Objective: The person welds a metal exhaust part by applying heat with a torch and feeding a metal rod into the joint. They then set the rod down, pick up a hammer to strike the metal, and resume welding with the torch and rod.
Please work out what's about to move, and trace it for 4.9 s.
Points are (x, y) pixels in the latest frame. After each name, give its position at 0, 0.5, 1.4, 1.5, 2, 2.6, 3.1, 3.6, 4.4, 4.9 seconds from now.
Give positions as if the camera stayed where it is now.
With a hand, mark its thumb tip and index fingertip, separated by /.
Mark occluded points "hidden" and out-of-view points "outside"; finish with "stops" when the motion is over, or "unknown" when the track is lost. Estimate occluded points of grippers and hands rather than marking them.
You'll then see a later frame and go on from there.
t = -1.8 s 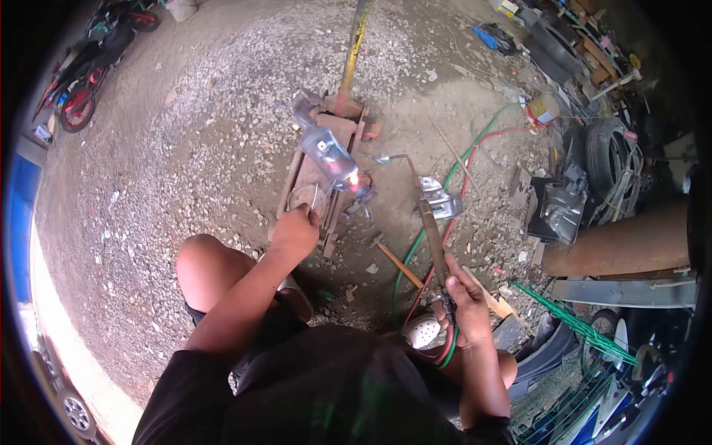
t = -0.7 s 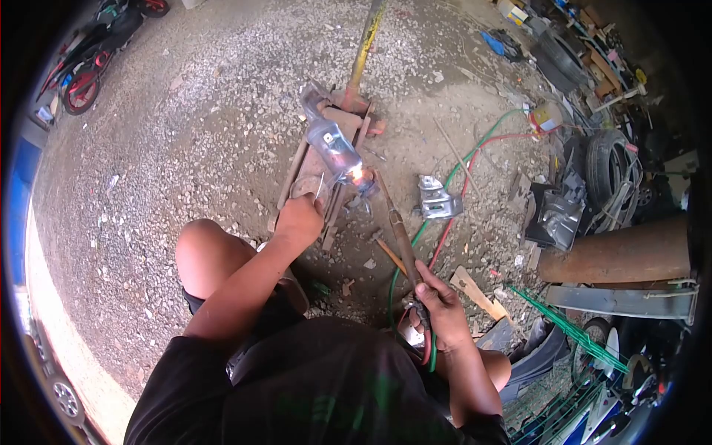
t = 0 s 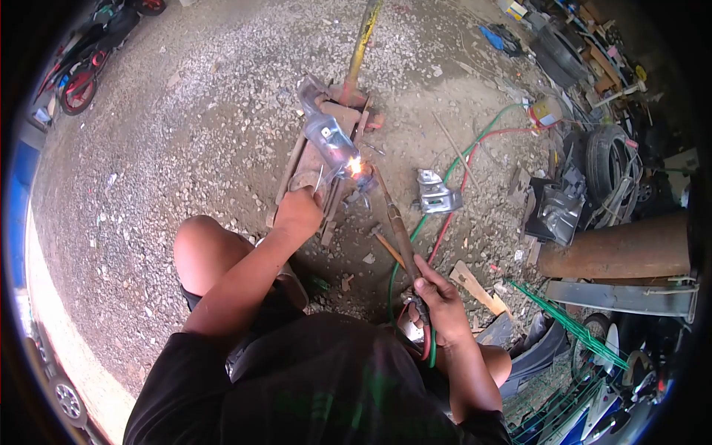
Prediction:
gas welding torch with red and green hoses: (398, 225) (400, 224) (400, 222) (400, 223) (400, 222) (399, 223) (400, 223) (417, 221) outside (433, 242)
thin bent metal filler rod: (317, 185) (318, 183) (321, 183) (322, 182) (323, 182) (325, 182) (327, 181) (327, 182) (307, 229) (295, 257)
left hand: (317, 193)/(311, 198) (319, 192)/(312, 196) (323, 191)/(314, 194) (322, 190)/(314, 194) (323, 189)/(316, 193) (325, 190)/(317, 193) (326, 190)/(318, 193) (325, 192)/(317, 192) (308, 172)/(308, 162) (295, 219)/(293, 214)
right hand: (417, 281)/(415, 261) (418, 278)/(416, 259) (416, 278)/(416, 255) (416, 279)/(416, 255) (415, 278)/(415, 254) (415, 278)/(414, 256) (416, 279)/(415, 256) (434, 277)/(433, 253) unknown

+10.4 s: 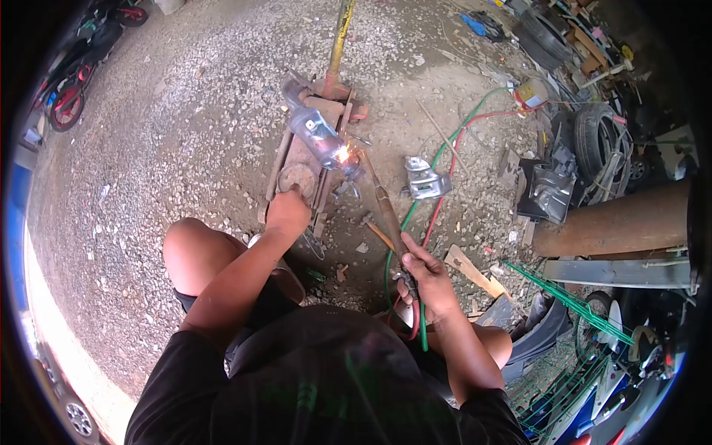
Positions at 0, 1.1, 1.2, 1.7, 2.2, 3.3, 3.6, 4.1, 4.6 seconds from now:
gas welding torch with red and green hoses: (386, 207) (386, 208) (386, 208) (386, 209) (387, 209) (392, 204) (435, 188) (390, 202) (388, 211)
right hand: (405, 256)/(402, 238) (407, 258)/(403, 239) (408, 258)/(403, 240) (408, 259)/(404, 241) (408, 259)/(403, 241) (409, 254)/(407, 235) (427, 247)/(434, 223) (396, 259)/(397, 239) (398, 260)/(396, 242)

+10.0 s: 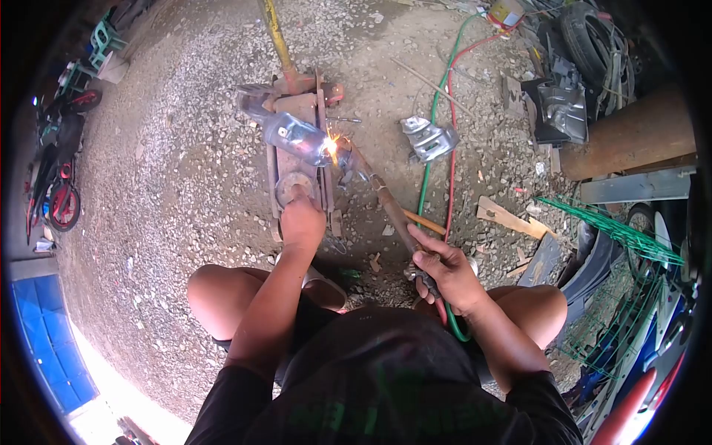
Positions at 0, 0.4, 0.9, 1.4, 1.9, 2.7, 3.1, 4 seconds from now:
gas welding torch with red and green hoses: (389, 204) (390, 205) (401, 192) (441, 177) (420, 201) (414, 205) stops
thin bent metal filler rod: (330, 244) (331, 244) (332, 245) (327, 254) (300, 223) (293, 210) stops
left hand: (310, 198)/(298, 193) (311, 197)/(300, 192) (313, 199)/(302, 193) (306, 219)/(304, 217) (298, 176)/(295, 173) (292, 168)/(287, 168) stops
right hand: (414, 257)/(410, 230) (415, 256)/(410, 230) (427, 248)/(421, 223) (463, 234)/(455, 210) (441, 241)/(428, 220) (437, 242)/(423, 223) stops

